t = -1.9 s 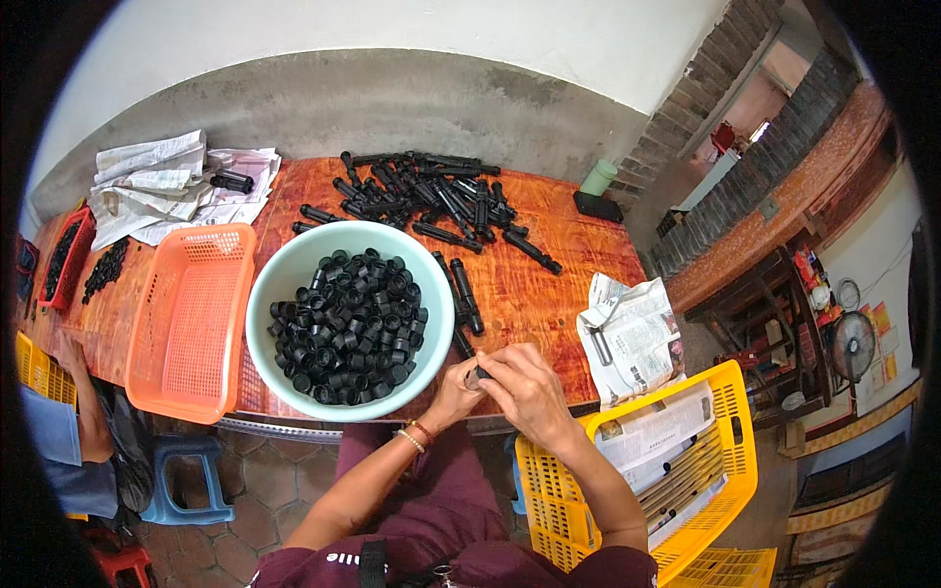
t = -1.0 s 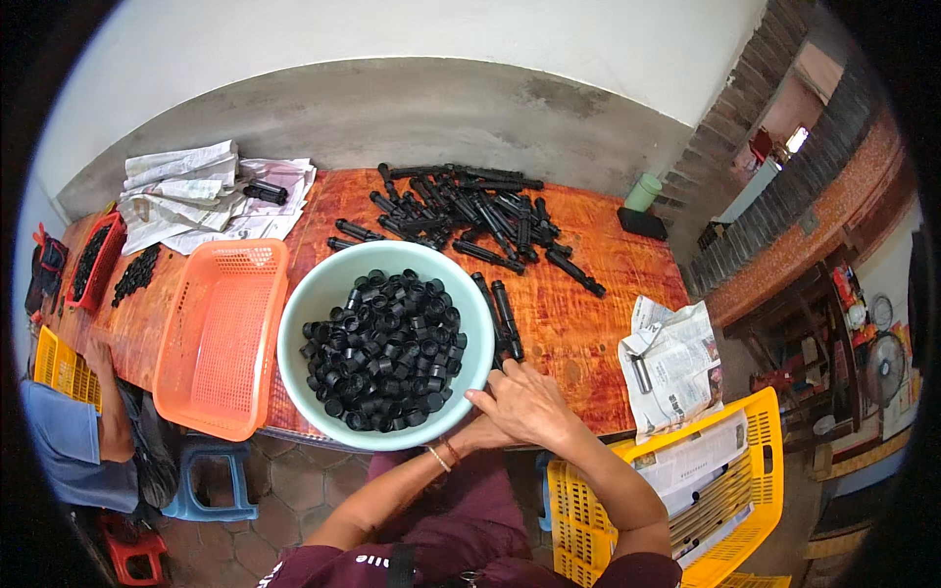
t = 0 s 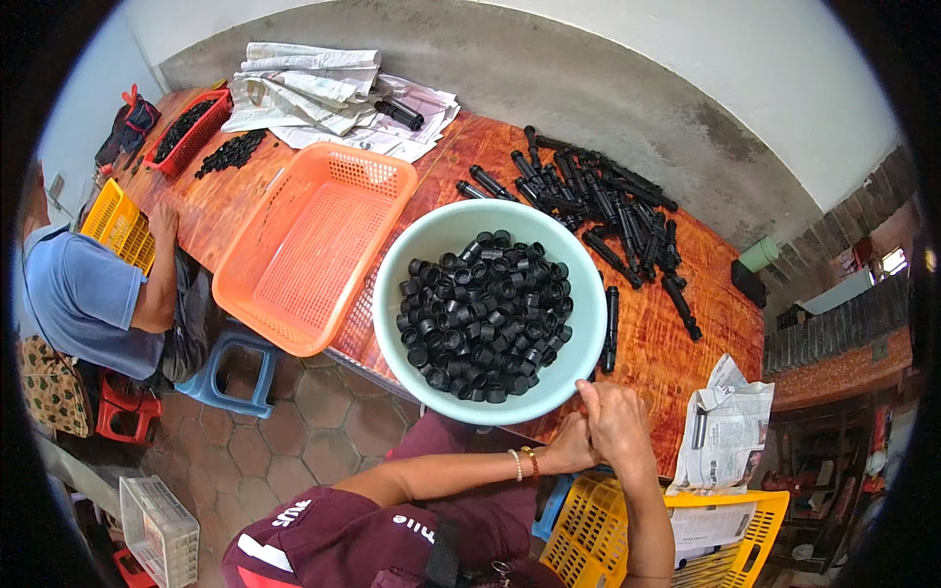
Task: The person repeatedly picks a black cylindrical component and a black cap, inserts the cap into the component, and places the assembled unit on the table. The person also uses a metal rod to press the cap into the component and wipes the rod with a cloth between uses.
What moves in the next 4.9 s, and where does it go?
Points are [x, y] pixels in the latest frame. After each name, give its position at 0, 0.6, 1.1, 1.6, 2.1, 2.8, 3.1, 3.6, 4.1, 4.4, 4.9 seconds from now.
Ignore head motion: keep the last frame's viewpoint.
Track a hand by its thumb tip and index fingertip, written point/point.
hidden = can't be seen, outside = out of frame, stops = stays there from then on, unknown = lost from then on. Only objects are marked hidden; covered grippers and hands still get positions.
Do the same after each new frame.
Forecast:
shiny metal tube: hidden [554, 395] [315, 251] [273, 279] hidden hidden hidden hidden hidden hidden hidden
shiny metal tube: hidden hidden hidden hidden hidden [724, 545] [741, 503] [515, 478] [491, 456] [517, 445] [538, 430]
black plastic rod: [597, 372] [597, 372] [597, 372] [597, 372] [597, 372] [597, 372] [597, 372] [597, 372] [596, 349] [631, 425] [573, 453]
left hand: [618, 445]/[612, 431] [541, 433]/[547, 396] [318, 246]/[310, 239] [316, 238]/[319, 225] [324, 300]/[321, 274] [405, 350]/[411, 341] [437, 370]/[443, 356] [519, 505]/[512, 504] [507, 473]/[498, 470] [538, 466]/[538, 452] [573, 442]/[576, 429]
right hand: [585, 383]/[594, 399] [677, 417]/[675, 406] [630, 434]/[634, 435] [637, 429]/[639, 431] [685, 563]/[699, 561] [710, 569]/[719, 557] [737, 535]/[734, 527] [583, 462]/[566, 443] [595, 377]/[609, 368] [641, 450]/[636, 444] [584, 469]/[571, 453]

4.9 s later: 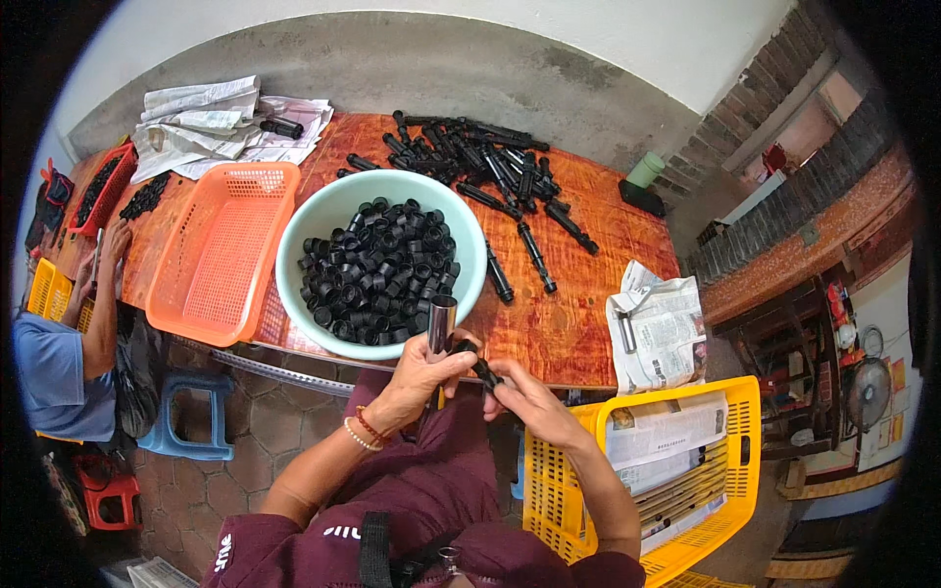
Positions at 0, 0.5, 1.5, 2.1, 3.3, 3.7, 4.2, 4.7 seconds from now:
shiny metal tube: [437, 353] [422, 308] [456, 339] [458, 339] [419, 334] [416, 339] [393, 307] [467, 349]
black plastic rod: [482, 370] [496, 412] [492, 404] [494, 400] [480, 401] [479, 402] [475, 379] [508, 410]
left hand: [472, 353]/[475, 345] [425, 277]/[432, 304] [463, 316]/[469, 335] [466, 318]/[472, 339] [444, 313]/[432, 341] [433, 316]/[423, 343] [406, 276]/[397, 311] [481, 324]/[468, 352]
right hand: [499, 383]/[485, 375] [497, 405]/[479, 406] [482, 401]/[480, 402] [486, 397]/[494, 397] [483, 407]/[496, 403] [474, 415]/[494, 395] [533, 474]/[557, 371] [529, 380]/[524, 322]

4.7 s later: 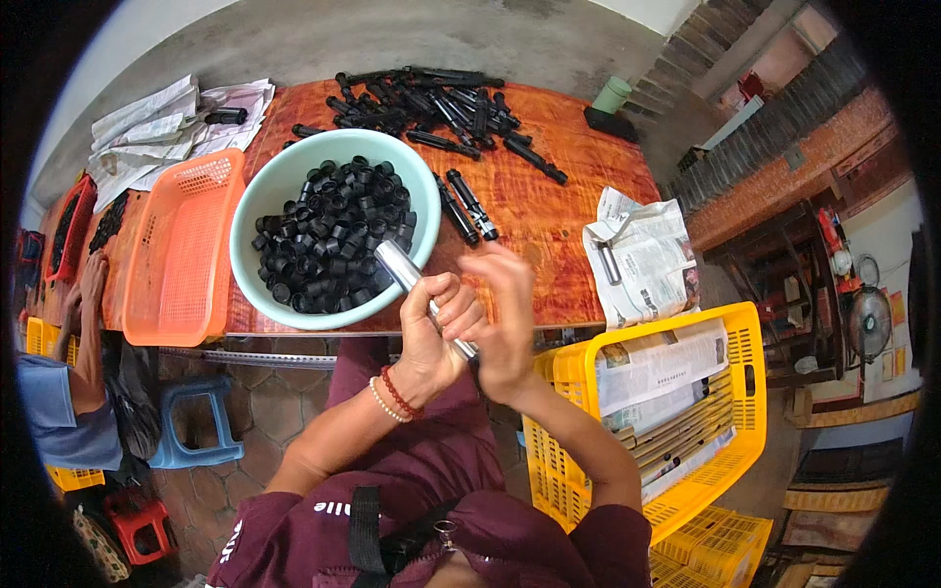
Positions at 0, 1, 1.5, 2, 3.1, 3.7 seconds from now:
shiny metal tube: [426, 300] [432, 266] [443, 273] [439, 280] [486, 291] [486, 292]
black plastic rod: [476, 362] [484, 328] [488, 331] [485, 336] hidden hidden
left hand: [438, 271]/[428, 303] [454, 244]/[441, 273] [460, 255]/[446, 282] [454, 264]/[443, 290] [497, 297]/[481, 292] [500, 296]/[486, 289]
right hand: [488, 326]/[480, 261] [489, 331]/[497, 324] [474, 336]/[496, 336] [469, 340]/[487, 339] [397, 192]/[383, 187] [476, 256]/[470, 239]

